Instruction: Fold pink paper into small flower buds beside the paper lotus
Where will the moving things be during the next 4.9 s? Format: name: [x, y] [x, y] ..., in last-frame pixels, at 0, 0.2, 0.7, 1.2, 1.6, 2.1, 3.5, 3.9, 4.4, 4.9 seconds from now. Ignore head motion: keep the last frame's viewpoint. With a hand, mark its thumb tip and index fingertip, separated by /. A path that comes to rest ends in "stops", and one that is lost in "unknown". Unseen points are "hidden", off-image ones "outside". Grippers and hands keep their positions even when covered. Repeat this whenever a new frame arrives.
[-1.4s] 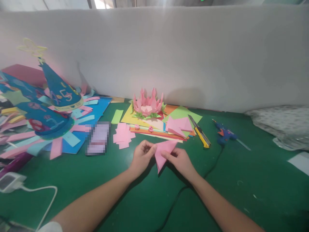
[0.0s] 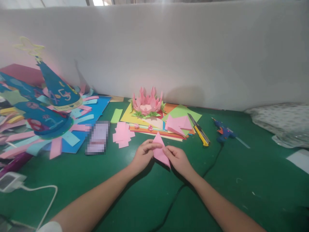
folded pink paper square: [160, 150] [157, 146] [153, 143] [163, 155] [165, 159] [169, 173] [161, 148] [161, 147] [163, 145] [165, 146]
left hand: [152, 153]/[163, 147] [150, 151]/[158, 143] [154, 145]/[153, 139] [163, 156]/[161, 154] [165, 161]/[164, 162] [169, 177]/[170, 177] [152, 141]/[154, 140] [160, 149]/[159, 143] [158, 149]/[157, 147] [150, 143]/[154, 142]
right hand: [163, 148]/[166, 158] [162, 150]/[167, 162] [162, 152]/[167, 162] [164, 151]/[166, 159] [164, 151]/[168, 160] [174, 140]/[175, 151] [166, 148]/[169, 146] [171, 147]/[168, 145] [166, 150]/[165, 142] [173, 145]/[171, 143]

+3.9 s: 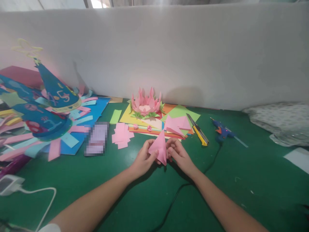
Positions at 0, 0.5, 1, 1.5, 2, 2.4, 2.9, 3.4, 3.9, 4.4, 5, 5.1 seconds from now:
folded pink paper square: [160, 148] [162, 146] [164, 147] [165, 150] [161, 148] [160, 149] [160, 150] [160, 153] [161, 157] [161, 162] stops
left hand: [159, 149]/[158, 143] [157, 149]/[156, 147] [149, 143]/[153, 143] [158, 150]/[158, 143] [156, 148]/[157, 147] [157, 151]/[159, 150] [159, 152]/[160, 151] [159, 153]/[160, 152] [160, 154]/[162, 154] stops
right hand: [169, 148]/[167, 146] [165, 150]/[164, 142] [172, 145]/[169, 143] [174, 150]/[171, 147] [167, 149]/[166, 148] [165, 150]/[164, 150] [164, 152]/[164, 152] [163, 152]/[162, 153] [163, 153]/[163, 155] [164, 154]/[164, 157] stops

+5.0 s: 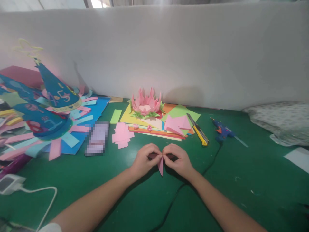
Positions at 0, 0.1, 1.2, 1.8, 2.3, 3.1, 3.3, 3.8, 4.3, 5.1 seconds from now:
folded pink paper square: [161, 162] [161, 164] [159, 155] [159, 152] stops
left hand: [161, 155]/[161, 156] [162, 154]/[162, 155] [161, 153]/[158, 153] [157, 146]/[155, 147] [158, 146]/[158, 146] [162, 146]/[159, 144] [162, 145]/[156, 142] [160, 145]/[155, 144] [161, 144]/[160, 144] [161, 146]/[159, 149]
right hand: [164, 155]/[164, 159] [165, 154]/[165, 158] [163, 154]/[160, 153] [163, 151]/[161, 149] [163, 149]/[162, 150] [165, 148]/[163, 148] stops

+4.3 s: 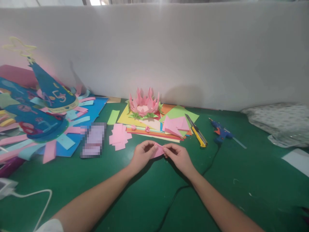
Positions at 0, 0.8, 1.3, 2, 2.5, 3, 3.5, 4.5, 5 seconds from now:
left hand: [158, 146]/[157, 146] [158, 148]/[156, 151] [158, 147]/[156, 149] [160, 148]/[157, 151] [161, 149]/[160, 152] [158, 146]/[154, 142] [160, 150]/[161, 147] [161, 154]/[159, 139] [162, 153]/[160, 152]
right hand: [164, 148]/[162, 150] [162, 149]/[160, 151] [162, 150]/[161, 152] [159, 155]/[161, 150] [160, 153]/[162, 149] [163, 149]/[164, 145] [167, 147]/[165, 146] [164, 149]/[161, 145] [164, 149]/[163, 150]

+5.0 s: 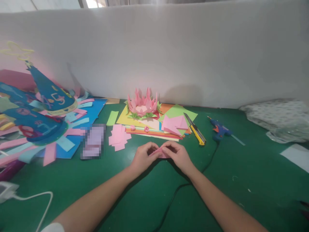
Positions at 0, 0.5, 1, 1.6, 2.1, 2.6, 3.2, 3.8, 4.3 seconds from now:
folded pink paper square: [161, 153] [160, 151] [161, 151] [164, 148] [160, 146] [159, 147] [161, 148] stops
left hand: [161, 152]/[159, 151] [160, 151]/[158, 151] [160, 150]/[159, 151] [159, 148]/[154, 151] [156, 146]/[157, 146] [156, 145]/[156, 145] [160, 148]/[158, 147] [158, 148]/[161, 147] [159, 148]/[161, 147]
right hand: [163, 148]/[162, 150] [161, 149]/[162, 150] [163, 149]/[164, 150] [167, 143]/[167, 145] [162, 151]/[164, 144] [164, 149]/[162, 141] [166, 148]/[164, 145] [165, 149]/[163, 149] [165, 148]/[163, 149]

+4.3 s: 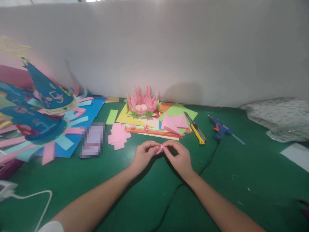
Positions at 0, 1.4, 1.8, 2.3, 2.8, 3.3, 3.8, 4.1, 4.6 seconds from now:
folded pink paper square: [160, 149] [159, 153] [158, 151] [156, 148] stops
left hand: [159, 147]/[162, 146] [162, 150]/[163, 146] [161, 151]/[161, 146] [160, 149]/[159, 143] [160, 149]/[158, 142] [161, 148]/[158, 143] [159, 148]/[157, 141] stops
right hand: [165, 147]/[164, 148] [165, 147]/[163, 149] [163, 149]/[161, 149] [162, 149]/[156, 146] stops

